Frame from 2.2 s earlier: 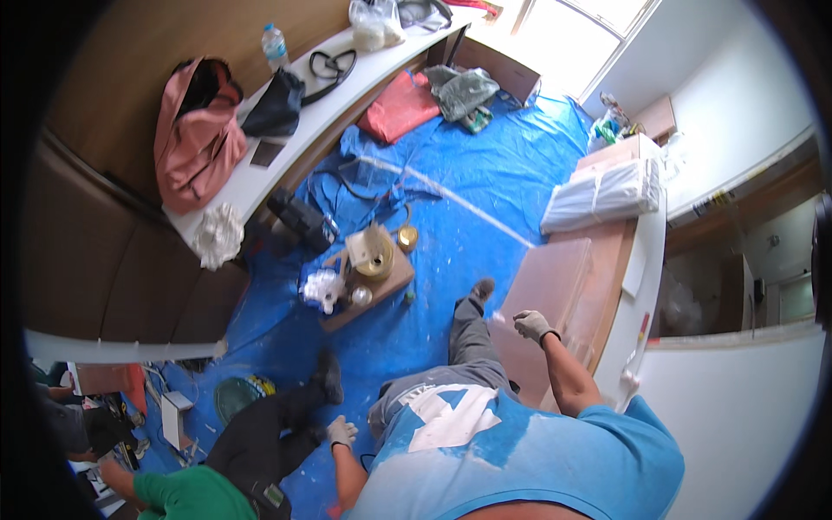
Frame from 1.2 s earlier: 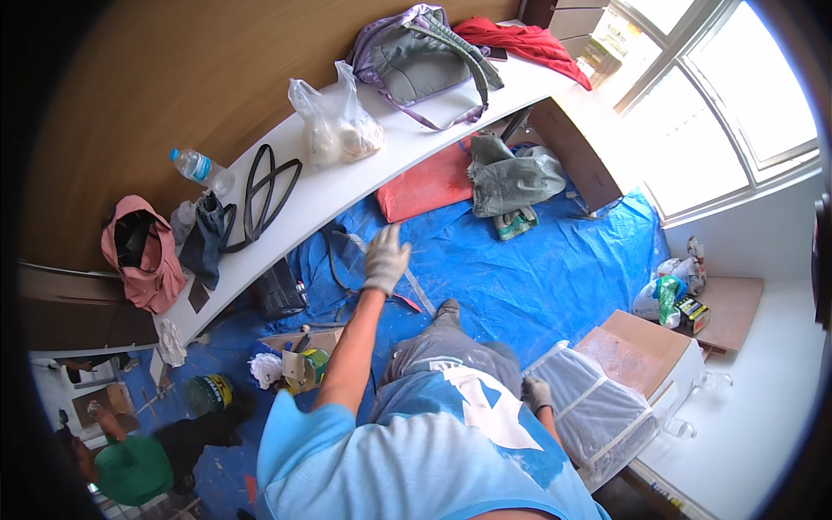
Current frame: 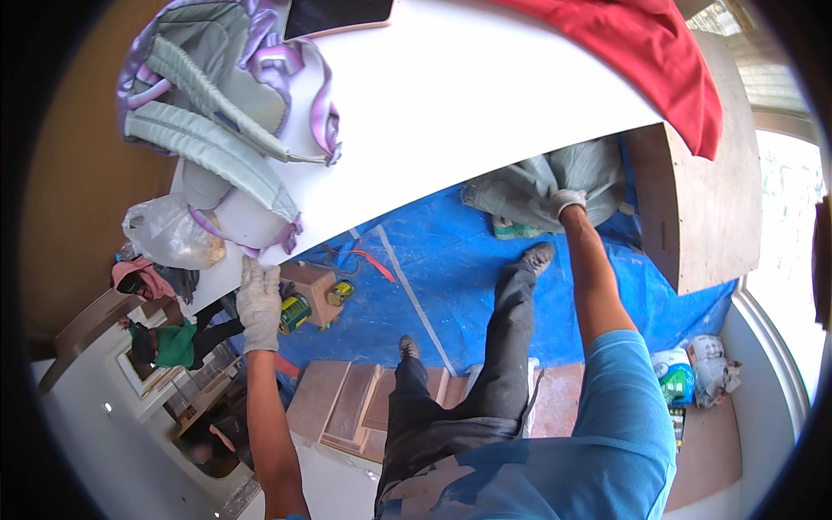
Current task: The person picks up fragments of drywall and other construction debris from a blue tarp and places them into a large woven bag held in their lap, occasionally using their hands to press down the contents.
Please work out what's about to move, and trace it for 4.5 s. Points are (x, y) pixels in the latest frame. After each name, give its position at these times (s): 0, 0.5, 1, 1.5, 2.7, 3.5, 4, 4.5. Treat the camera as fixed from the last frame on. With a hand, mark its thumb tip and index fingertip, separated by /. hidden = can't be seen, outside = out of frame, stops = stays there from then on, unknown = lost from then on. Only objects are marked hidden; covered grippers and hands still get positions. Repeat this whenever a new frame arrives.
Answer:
grey-green woven sack: (546, 188) (513, 232) (374, 355) (416, 372) (445, 420) (426, 412) (444, 392) (437, 443)
left hand: (273, 277)/(253, 267) (317, 278)/(282, 274) (373, 365)/(378, 337) (433, 415)/(428, 397) (367, 439)/(381, 425) (380, 402)/(346, 397) (370, 413)/(380, 404) (348, 461)/(357, 455)
right hand: (547, 204)/(551, 192) (576, 255)/(569, 250) (404, 431)/(387, 426) (445, 388)/(457, 372) (531, 400)/(527, 402) (469, 436)/(469, 436) (536, 346)/(530, 341) (538, 371)/(539, 346)

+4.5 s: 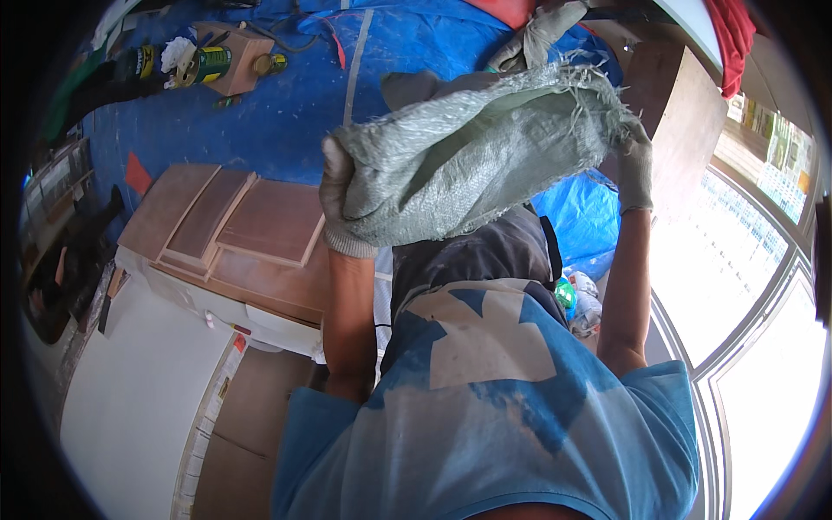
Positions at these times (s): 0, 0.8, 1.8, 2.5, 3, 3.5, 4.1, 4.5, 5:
grey-green woven sack: (481, 156) (422, 150) (482, 191) (332, 262) (433, 187) (363, 262) (287, 375) (336, 303) (424, 144)
dark green cloth: hidden (446, 117) (446, 117) (449, 110) (451, 104) hidden hidden hidden (483, 101)
left hand: (310, 143)/(365, 117) (284, 190)/(282, 159) (256, 180)/(286, 113) (159, 327)/(171, 223) (207, 252)/(267, 154) (153, 386)/(163, 262) (131, 420)/(125, 296) (122, 296)/(183, 161) (271, 80)/(326, 70)
right hand: (626, 121)/(622, 108) (546, 279)/(513, 250) (541, 276)/(501, 225) (470, 109)/(467, 104) (499, 89)/(498, 82) (403, 113)/(402, 106) (405, 112)/(402, 106) (389, 100)/(375, 96) (535, 83)/(533, 73)

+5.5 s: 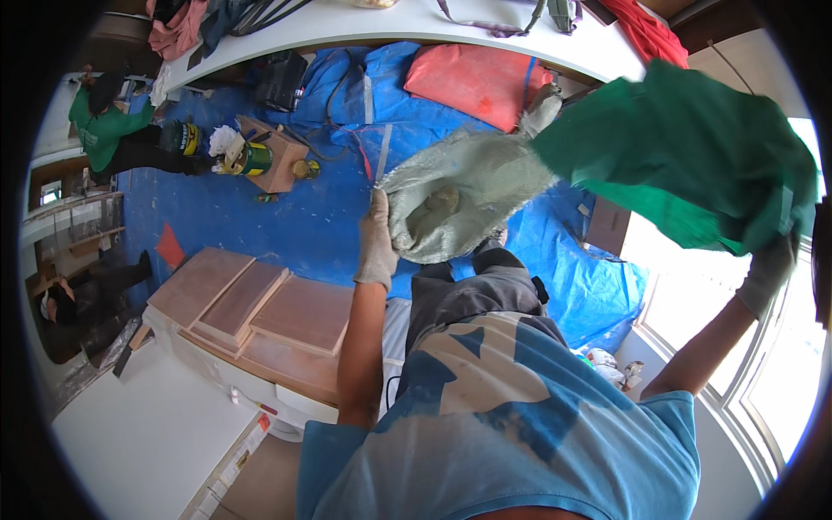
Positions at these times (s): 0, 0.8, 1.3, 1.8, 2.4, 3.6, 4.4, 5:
grey-green woven sack: (458, 195) (422, 216) (314, 240) (203, 282) (135, 271) (103, 225) (82, 187) (85, 144)
dark green cloth: (682, 156) (554, 170) (554, 170) hidden hidden hidden hidden hidden
left hand: (378, 192)/(395, 193) (324, 234)/(347, 231) (249, 269)/(277, 260) (181, 332)/(193, 310) (124, 318)/(122, 299) (114, 245)/(119, 242) (78, 209)/(81, 201) (73, 155)/(77, 150)
right hand: (773, 215)/(776, 205) (551, 268)/(550, 263) (397, 217)/(389, 195) (264, 233)/(262, 225) (158, 230)/(156, 220) (90, 206)/(87, 211) (79, 167)/(80, 166) (93, 120)/(94, 120)

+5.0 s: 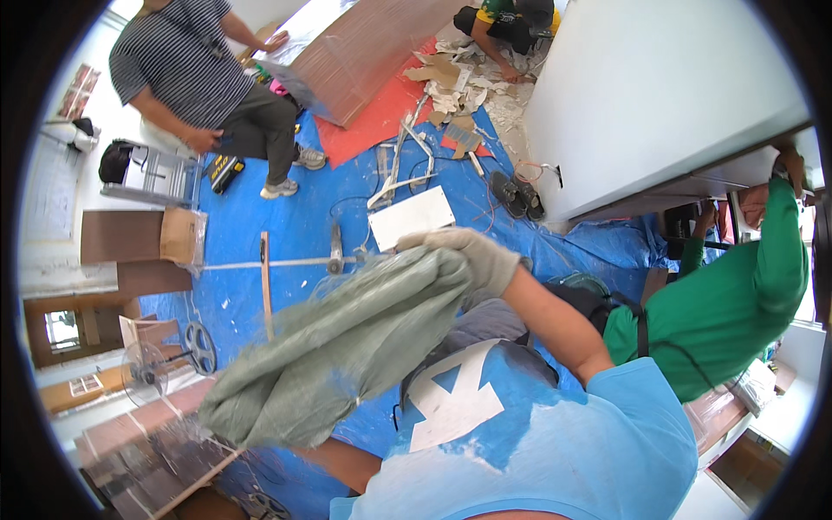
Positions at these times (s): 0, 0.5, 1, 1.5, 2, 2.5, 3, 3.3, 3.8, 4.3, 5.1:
grey-green woven sack: (338, 344) (280, 221) (286, 89) (402, 52) (418, 115) (415, 118) (422, 114) (423, 115) (417, 121) (415, 131) (420, 110)
large broken drywall piece with brown paper: (437, 71) (437, 71) (437, 71) (437, 71) (437, 71) (437, 71) (437, 71) (483, 87) (494, 85) (496, 130) (490, 85)
left hand: (226, 386)/(229, 356) (174, 220)/(185, 210) (191, 94)/(201, 93) (365, 60)/(379, 60) (405, 127)/(397, 128) (461, 116)/(454, 128) (419, 97)/(421, 100) (473, 122)/(465, 112) (423, 135)/(420, 131) (445, 141)/(445, 138) (419, 102)/(426, 98)
right hand: (434, 242)/(407, 240) (370, 171)/(362, 172) (351, 47)/(340, 45) (453, 53)/(454, 55) (485, 122)/(499, 122) (469, 98)/(465, 105) (478, 102)/(479, 101) (490, 99)/(503, 87) (491, 93)/(507, 75) (493, 127)/(500, 125) (515, 89)/(529, 82)

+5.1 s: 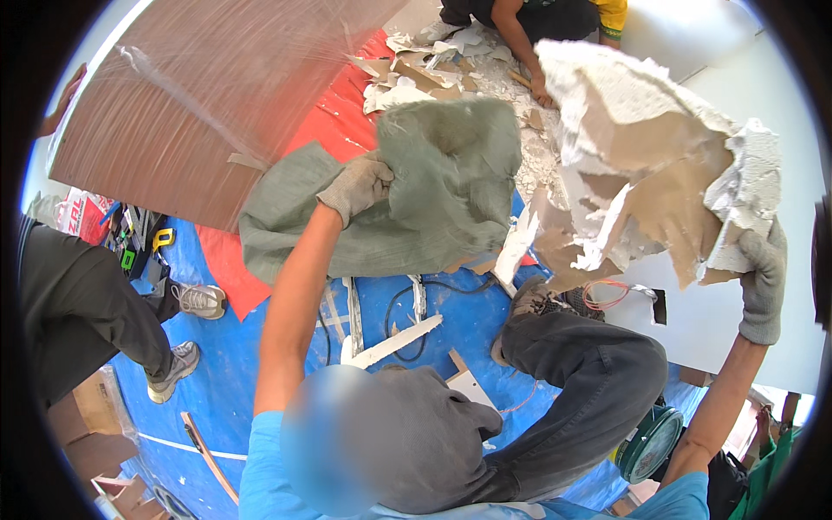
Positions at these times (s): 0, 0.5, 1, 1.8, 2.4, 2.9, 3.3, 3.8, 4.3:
grey-green woven sack: (397, 195) (373, 213) (338, 224) (353, 217) (341, 237) (310, 233) (312, 236) (272, 236) (287, 232)
large broken drywall piece with brown paper: (650, 169) (585, 76) (493, 133) (574, 102) (448, 115) (416, 159) (407, 208) (367, 195) (329, 184)
left hand: (391, 174)/(404, 161) (368, 198)/(380, 193) (394, 209)/(362, 199) (374, 247)/(378, 227) (326, 212)/(344, 205) (313, 185)/(335, 177) (310, 168)/(319, 162) (371, 146)/(360, 143) (217, 185)/(232, 177)
right hand: (753, 238)/(746, 195) (715, 174)/(709, 142) (576, 178)/(586, 150) (713, 193)/(704, 161) (564, 174)/(567, 138) (543, 208)/(553, 154) (489, 221)/(504, 171) (381, 205)/(378, 176) (383, 180)/(369, 140)

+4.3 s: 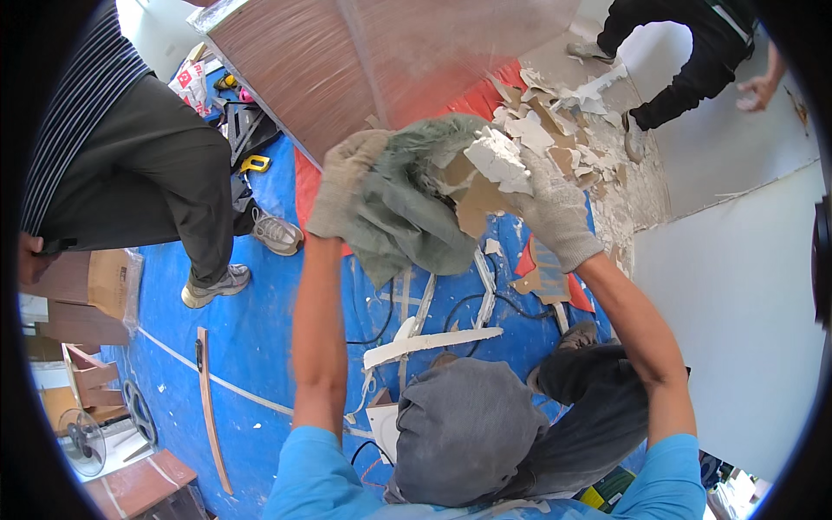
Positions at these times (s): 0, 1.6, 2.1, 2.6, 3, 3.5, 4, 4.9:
grey-green woven sack: (410, 201) (372, 217) (377, 200) (449, 122) (445, 145) (420, 182) (426, 206) (426, 206)
large broken drywall piece with brown paper: (484, 175) (370, 210) (385, 186) hidden hidden hidden hidden hidden
bent metal strip: (486, 283) (486, 283) (486, 283) (486, 283) (486, 283) (486, 283) (549, 225) (641, 188)
metal channel strip: (425, 302) (425, 302) (425, 302) (425, 302) (425, 302) (425, 302) (439, 288) (437, 305)
long white drywall strip: (430, 342) (430, 342) (430, 342) (430, 342) (430, 342) (430, 342) (430, 342) (407, 337)
black power cable: (494, 295) (494, 295) (494, 295) (494, 295) (494, 295) (494, 295) (494, 295) (603, 217)
left hand: (383, 133)/(393, 133) (345, 153)/(336, 152) (297, 145)/(291, 147) outside unknown
right hand: (521, 190)/(523, 155) (418, 199)/(423, 189) (449, 135)/(448, 133) outside outside (527, 254)/(538, 253) (560, 246)/(563, 239) (656, 219)/(642, 213)

